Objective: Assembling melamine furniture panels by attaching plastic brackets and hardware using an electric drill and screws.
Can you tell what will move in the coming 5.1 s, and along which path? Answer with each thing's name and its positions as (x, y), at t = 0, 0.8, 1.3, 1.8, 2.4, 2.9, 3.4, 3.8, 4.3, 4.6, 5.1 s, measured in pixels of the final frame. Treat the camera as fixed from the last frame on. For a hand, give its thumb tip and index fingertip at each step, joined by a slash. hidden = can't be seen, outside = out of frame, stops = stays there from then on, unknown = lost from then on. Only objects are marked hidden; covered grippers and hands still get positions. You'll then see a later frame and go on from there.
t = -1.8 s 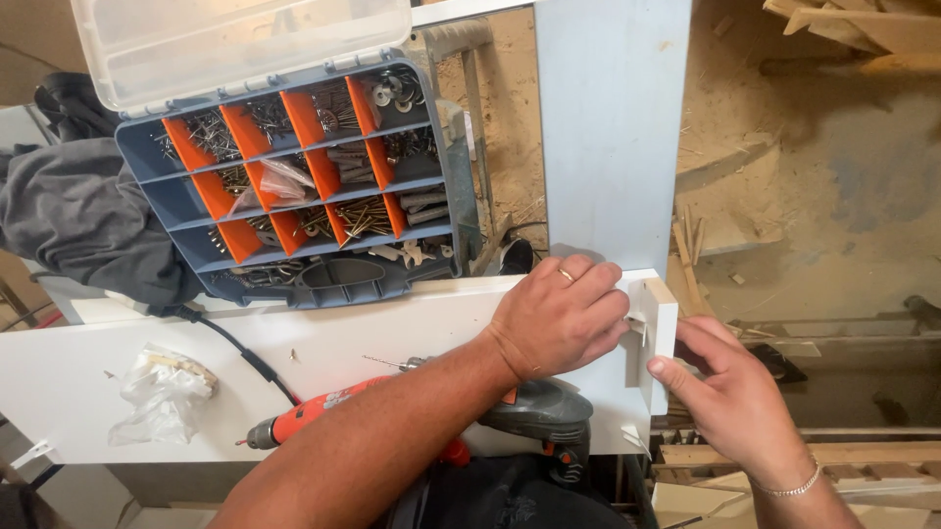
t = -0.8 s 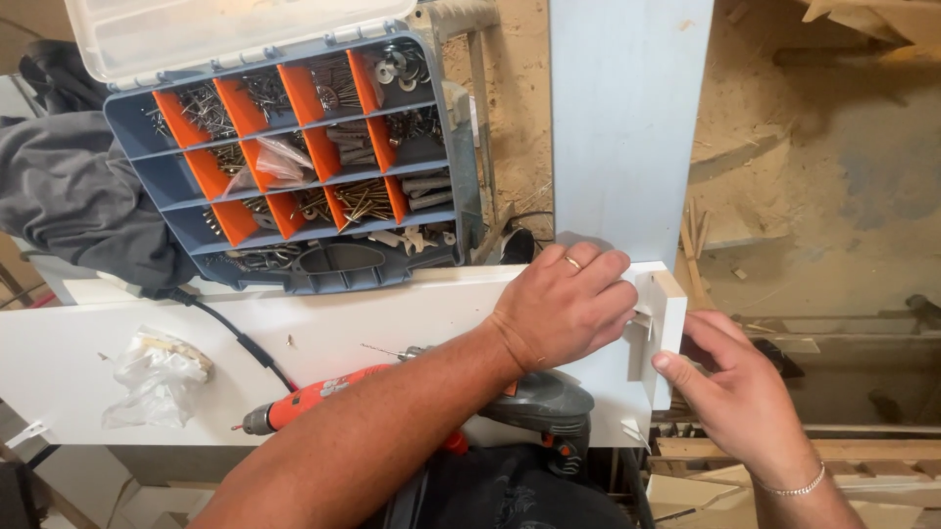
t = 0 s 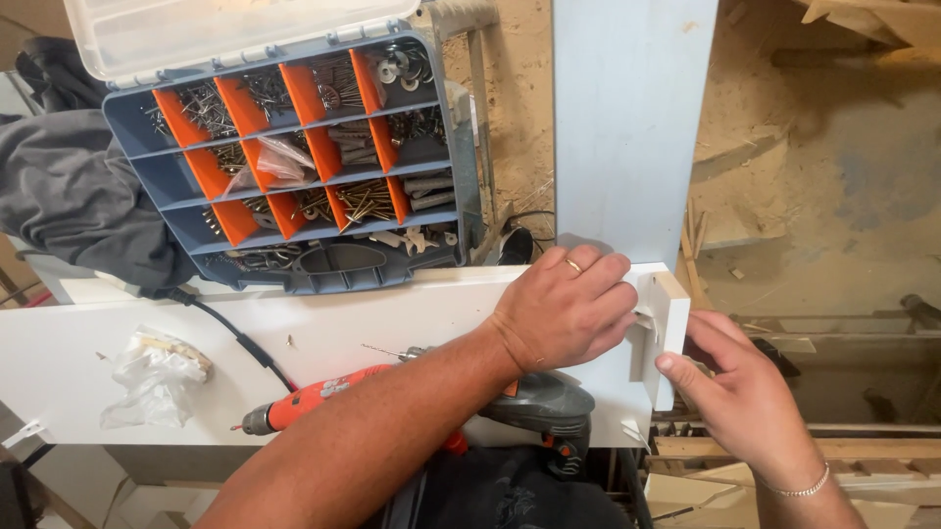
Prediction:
small white melamine block: (669, 338) (666, 337) (667, 336) (665, 337) (666, 320) (674, 317) (668, 315) (670, 315) (679, 323) (672, 322) (668, 421)
left hand: (633, 308)/(609, 300) (637, 316)/(612, 294) (635, 312)/(611, 294) (633, 311)/(611, 294) (647, 317)/(661, 269) (644, 324)/(670, 270) (645, 327)/(662, 269) (645, 327)/(659, 269) (644, 325)/(661, 268) (651, 327)/(661, 266) (652, 340)/(657, 271)
right hand: (663, 355)/(656, 321) (662, 353)/(654, 319) (673, 349)/(659, 316) (671, 350)/(658, 318) (677, 350)/(664, 303) (678, 355)/(672, 312) (675, 355)/(669, 318) (676, 353)/(676, 317) (682, 352)/(672, 317) (667, 364)/(670, 334) (664, 444)/(667, 433)

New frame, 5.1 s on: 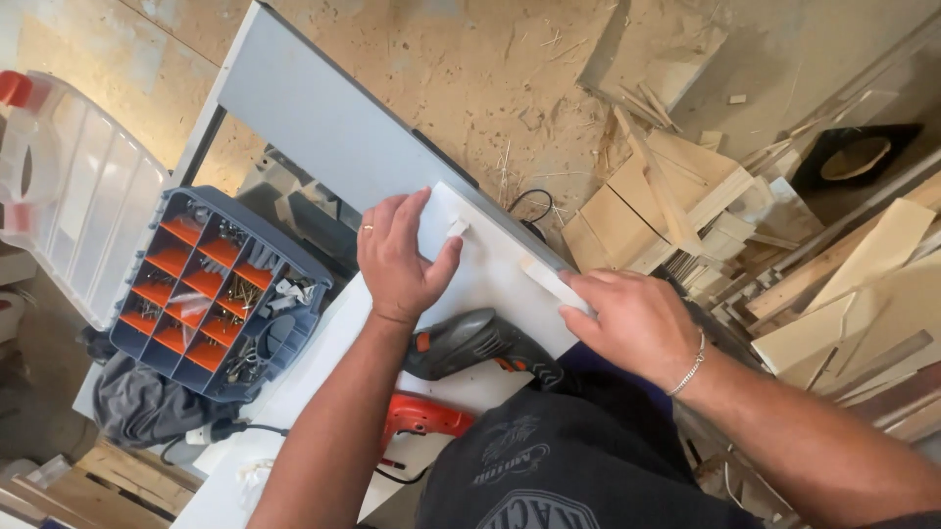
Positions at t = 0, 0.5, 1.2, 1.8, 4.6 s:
small white melamine block: (559, 288) (585, 311) (596, 317) (600, 318) (569, 305)
left hand: (458, 241)/(427, 193) (579, 309)/(568, 273) (603, 329)/(588, 295) (602, 327)/(593, 293) (562, 326)/(545, 332)
right hand: (562, 309)/(575, 299) (603, 340)/(597, 305) (609, 344)/(604, 310) (610, 356)/(613, 315) (579, 299)/(604, 313)

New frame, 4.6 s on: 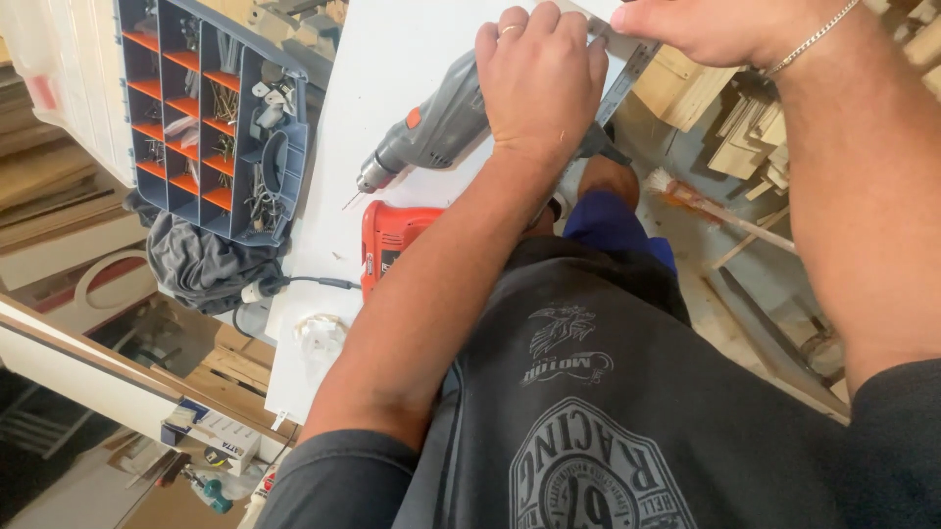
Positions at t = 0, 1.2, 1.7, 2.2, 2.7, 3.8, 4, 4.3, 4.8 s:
small white melamine block: (600, 15) (606, 5) (610, 2) (601, 11) (606, 11) (609, 11) (611, 8) (623, 1) (619, 8)
left hand: (591, 44)/(568, 56) outside outside (537, 21)/outside (528, 27)/outside (520, 32)/outside (525, 27)/outside (547, 12)/outside (540, 22)/outside
right hand: (617, 12)/(656, 25) (604, 21)/(607, 11) (626, 23)/(622, 13) (648, 34)/(656, 6) (649, 34)/(659, 7) (660, 24)/outside stops

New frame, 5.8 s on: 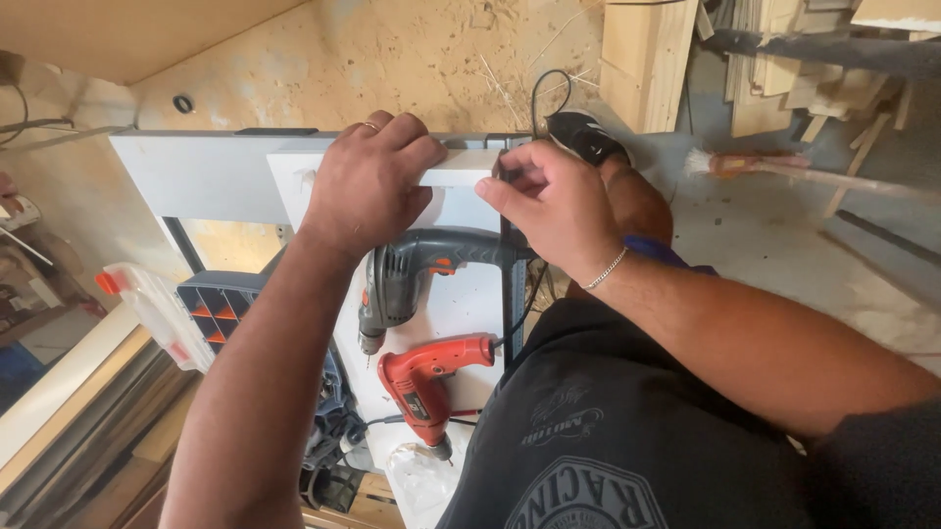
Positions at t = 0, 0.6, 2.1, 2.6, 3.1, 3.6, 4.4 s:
left hand: (418, 185)/(428, 163) (414, 184)/(425, 164) (442, 189)/(414, 175) (445, 201)/(421, 169) (448, 196)/(423, 165) (446, 196)/(417, 167) (433, 191)/(436, 158)
right hand: (481, 181)/(504, 165) (483, 183)/(500, 147) (477, 170)/(467, 155) (477, 170)/(468, 154) (473, 172)/(463, 160) (471, 174)/(461, 158) (469, 176)/(455, 158)

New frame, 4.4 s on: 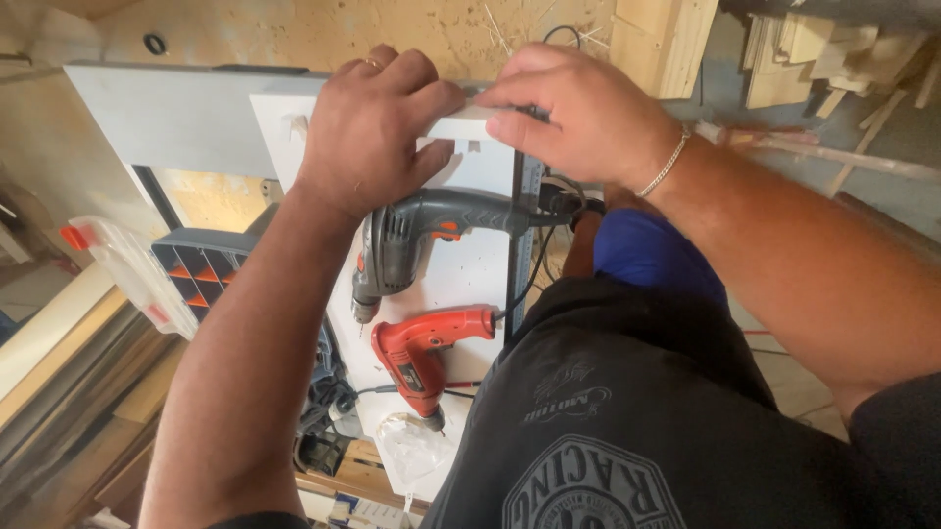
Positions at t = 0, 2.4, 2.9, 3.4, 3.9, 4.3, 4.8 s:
small white melamine block: (465, 122) (479, 464) (455, 519) (478, 528) outside outside (435, 515)
left hand: (450, 140)/(456, 100) (486, 504)/(485, 511) (501, 528)/outside outside outside/(486, 521) outside/(477, 519) (437, 528)/(441, 505)
right hand: (494, 123)/(477, 103) (509, 482)/(506, 453) (449, 519)/(442, 516) (473, 510)/(476, 509) (450, 517)/(444, 521) (418, 503)/(416, 492) (421, 496)/(421, 487)

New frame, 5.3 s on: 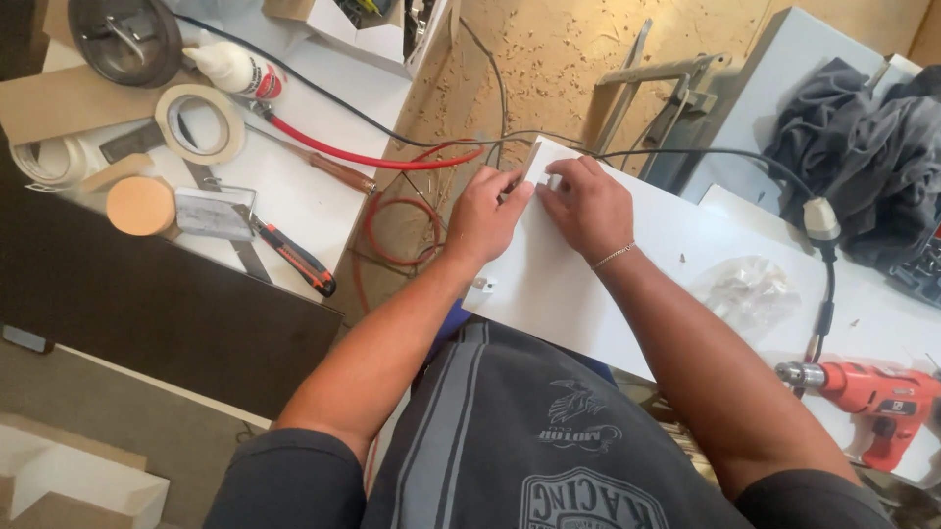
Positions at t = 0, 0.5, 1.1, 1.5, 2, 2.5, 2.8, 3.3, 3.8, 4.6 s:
right hand: (548, 191)/(550, 172) (552, 180)/(549, 173) (557, 181)/(553, 180) (553, 181)/(554, 183) (558, 180)/(554, 179) (564, 181)/(559, 183) (567, 182)/(560, 183) (569, 182)/(560, 185) (570, 183)/(561, 184) (549, 175)/(544, 178)

